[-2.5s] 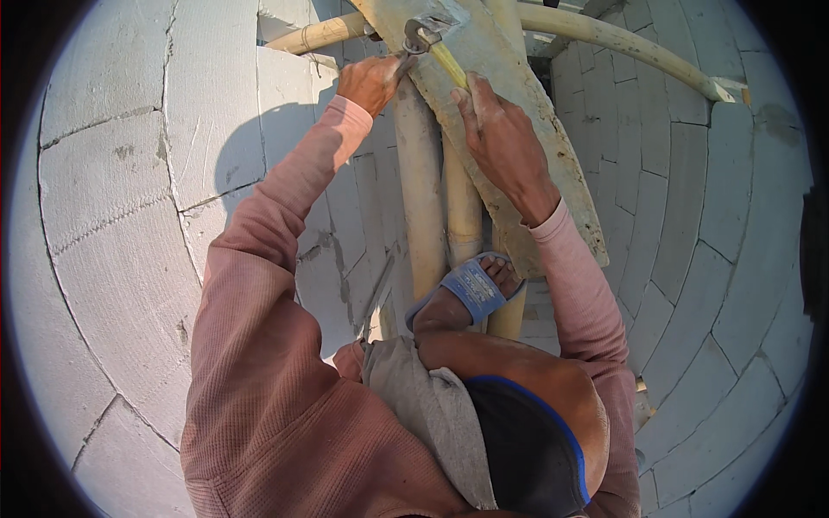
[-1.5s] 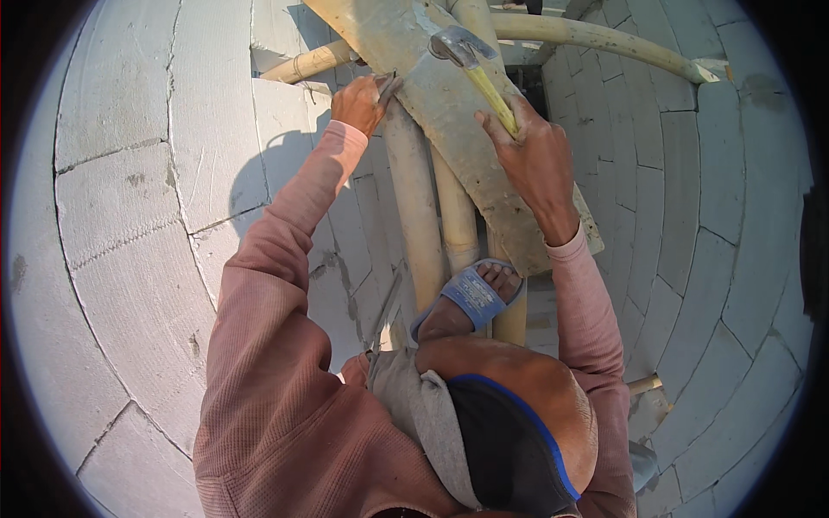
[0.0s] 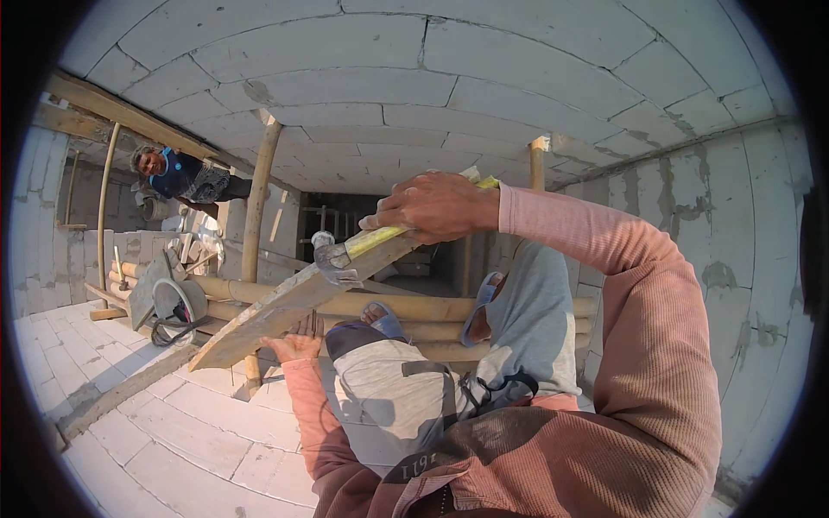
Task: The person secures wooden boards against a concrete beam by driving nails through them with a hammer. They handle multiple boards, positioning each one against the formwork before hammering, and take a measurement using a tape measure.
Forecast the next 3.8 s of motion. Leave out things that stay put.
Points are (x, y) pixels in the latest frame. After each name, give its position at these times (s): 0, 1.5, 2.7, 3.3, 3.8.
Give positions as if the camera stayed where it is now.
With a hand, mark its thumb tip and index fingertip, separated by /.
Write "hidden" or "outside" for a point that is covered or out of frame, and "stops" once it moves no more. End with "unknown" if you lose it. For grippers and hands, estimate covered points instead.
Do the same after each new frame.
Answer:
long weathered wooden board: (317, 285) (752, 298) hidden hidden hidden

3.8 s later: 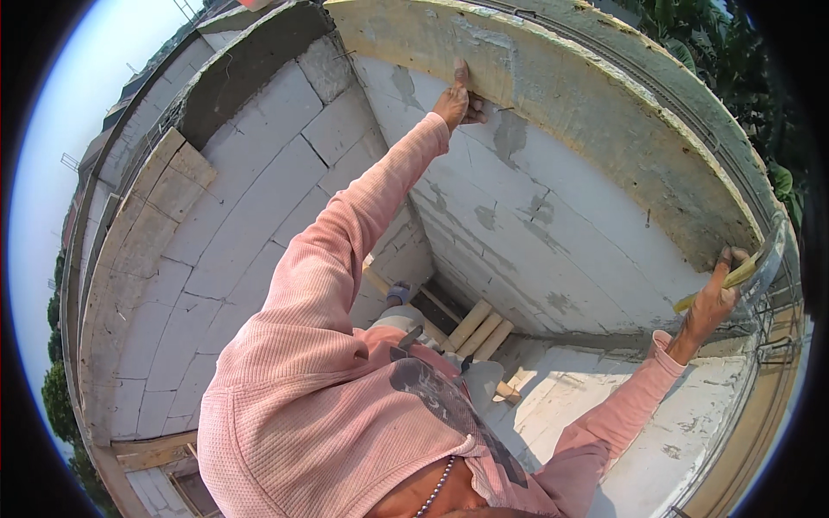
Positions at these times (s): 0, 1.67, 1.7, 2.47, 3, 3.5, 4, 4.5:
claw hammer with yellow handle: (741, 273) (750, 298) (745, 291) (730, 268) (543, 323) (549, 255) (556, 277) (583, 242)
long weathered wooden board: (557, 97) (526, 75) (521, 73) (502, 57) (533, 64) (507, 46) (516, 45) (511, 37)
left hand: (459, 60)/(479, 98) (443, 78)/(444, 39) (440, 78)/(440, 38) (430, 70)/(422, 27) (429, 66)/(419, 24) (428, 69)/(421, 22) (429, 67)/(419, 21) (426, 64)/(416, 18)
right hand: (726, 253)/(728, 254) (737, 275)/(741, 279) (734, 266)/(739, 270) (720, 239)/(728, 242) (537, 310)/(543, 319) (524, 256)/(540, 248) (524, 257)/(551, 273) (554, 231)/(578, 260)

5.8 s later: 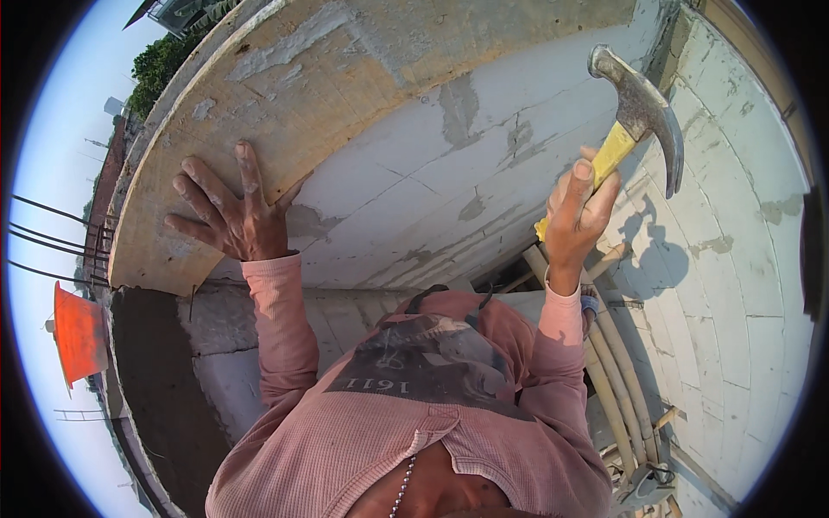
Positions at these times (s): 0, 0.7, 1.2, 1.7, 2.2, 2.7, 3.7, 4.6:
claw hammer with yellow handle: (614, 146) (664, 326) (626, 351) (501, 157) (649, 307) (549, 139) (187, 229) (127, 281)
long weathered wooden board: (337, 71) (351, 67) (365, 61) (367, 65) (365, 67) (353, 79) (272, 135) (273, 122)
left hand: (302, 174)/(245, 137) (296, 177)/(253, 139) (302, 171)/(256, 138) (297, 176)/(260, 140) (270, 168)/(268, 138) (285, 158)/(266, 133) (276, 128)/(249, 129) (259, 138)/(218, 130)
right hand: (587, 163)/(584, 154) (602, 283)/(619, 251) (519, 254)/(535, 226) (488, 190)/(503, 193) (546, 226)/(574, 188) (505, 172)/(521, 164) (213, 215)/(177, 212) (148, 258)/(129, 268)

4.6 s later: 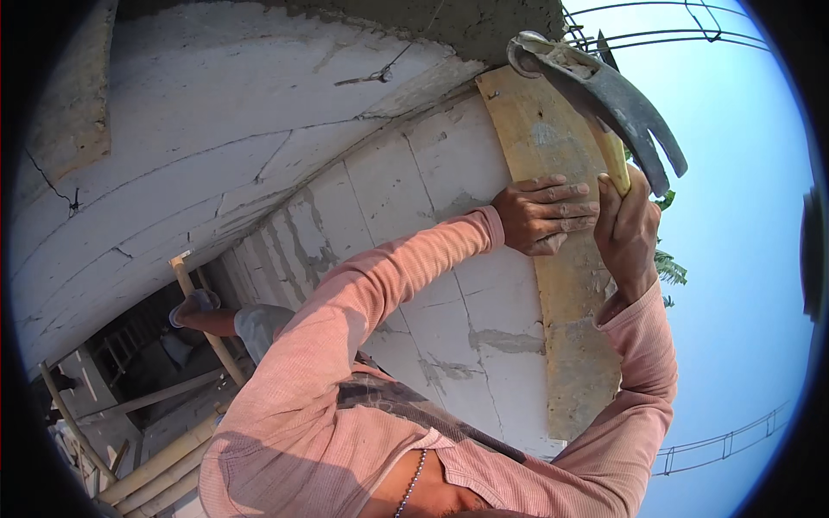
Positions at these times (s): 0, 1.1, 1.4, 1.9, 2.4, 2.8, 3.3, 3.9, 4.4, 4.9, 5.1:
claw hammer with yellow handle: (606, 136) (598, 285) (598, 290) (515, 299) (445, 173) (442, 181) (453, 272) (417, 178) (435, 380) (516, 455) (515, 454)
long weathered wooden board: (570, 253) (540, 265) (538, 252) (548, 263) (547, 262) (554, 259) (558, 259) (553, 262) (539, 304) stops
left hand: (560, 232)/(588, 222) (546, 220)/(580, 214) (569, 166)/(581, 171) (551, 131)/(570, 146) (543, 117)/(568, 128) (543, 114)/(571, 123) (541, 108)/(573, 116) (543, 117)/(580, 126) (524, 74)/(557, 73) (609, 306)/(646, 303) (577, 302)/(604, 284)
right hand: (605, 176)/(616, 162) (574, 285)/(553, 288) (571, 283)/(552, 289) (492, 271)/(477, 277) (427, 191)/(424, 217) (426, 187)/(425, 205) (428, 202)/(430, 218) (407, 180)/(415, 192) (426, 382)/(404, 390) (514, 451)/(494, 450) (510, 459)/(491, 461)

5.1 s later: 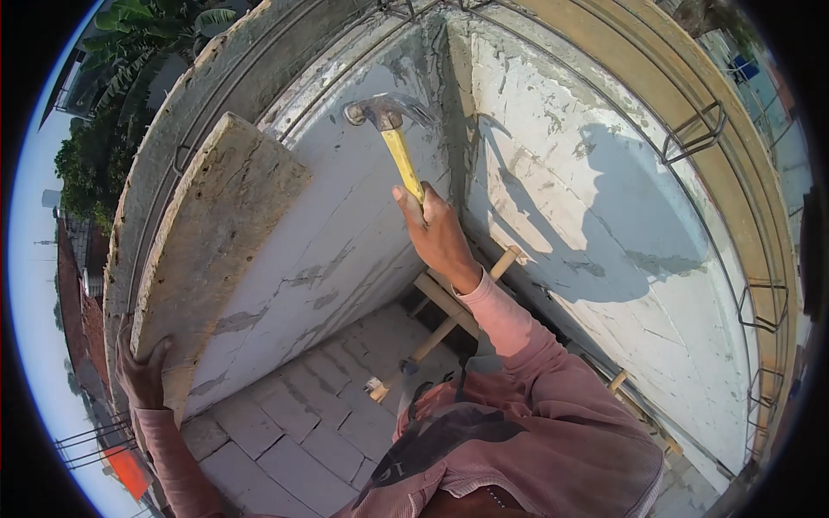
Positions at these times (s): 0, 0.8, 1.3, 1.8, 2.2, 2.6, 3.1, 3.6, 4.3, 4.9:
claw hammer with yellow handle: (402, 161) (426, 106) (422, 86) (434, 155) (428, 282) (426, 391) (531, 389) (549, 380) (472, 399) (510, 88)
short reddish wooden board: hidden hidden hidden (569, 472) (569, 472) (569, 472) (569, 472) (574, 463) (457, 479) (398, 130)
left hand: (164, 337)/(130, 310) (176, 300)/(130, 294) (192, 261)/(142, 248) (276, 322)/(235, 334) (587, 443)/(594, 443) (611, 421)/(606, 405) (587, 446)/(585, 428) (575, 454)/(574, 448) (501, 473)/(490, 461) (373, 195)/(359, 174)
right hand: (400, 193)/(416, 208) (417, 140)/(434, 147) (425, 120)/(440, 116) (418, 212)/(437, 217) (430, 289)/(452, 285) (441, 388)/(453, 369) (544, 394)/(547, 374) (566, 384)/(570, 378) (486, 414)/(488, 400) (482, 115)/(470, 103)

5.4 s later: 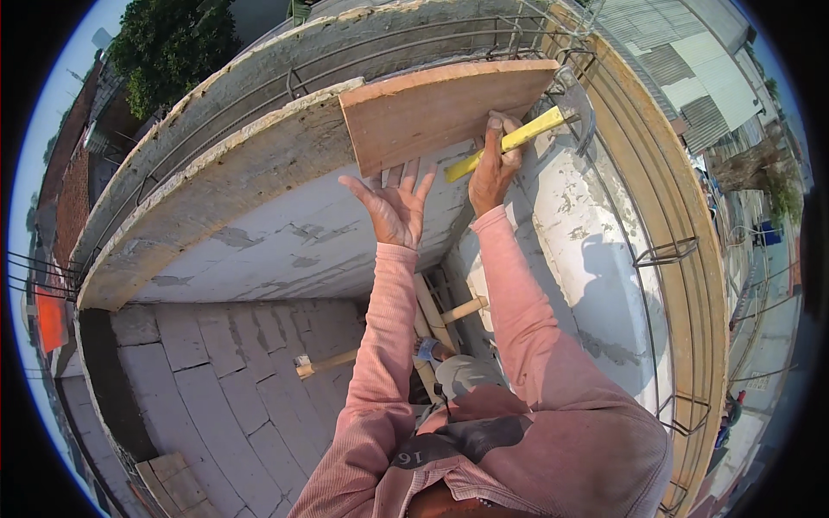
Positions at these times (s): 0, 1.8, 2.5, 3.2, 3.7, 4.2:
claw hammer with yellow handle: (531, 129) (525, 138) (559, 187) (575, 158) (566, 122) (540, 154)
short reddish wooden board: (443, 114) (437, 114) (431, 155) (423, 141) (434, 124) (363, 200)
left hand: (349, 175)/(377, 153) (332, 176)/(363, 148) (334, 217)/(370, 184) (339, 181)/(376, 167) (349, 165)/(379, 157) (293, 255)/(325, 220)
right hand: (491, 126)/(490, 119) (501, 134)/(492, 126) (533, 191)/(522, 194) (559, 149)/(558, 123) (543, 122)/(541, 100) (513, 156)/(499, 143)

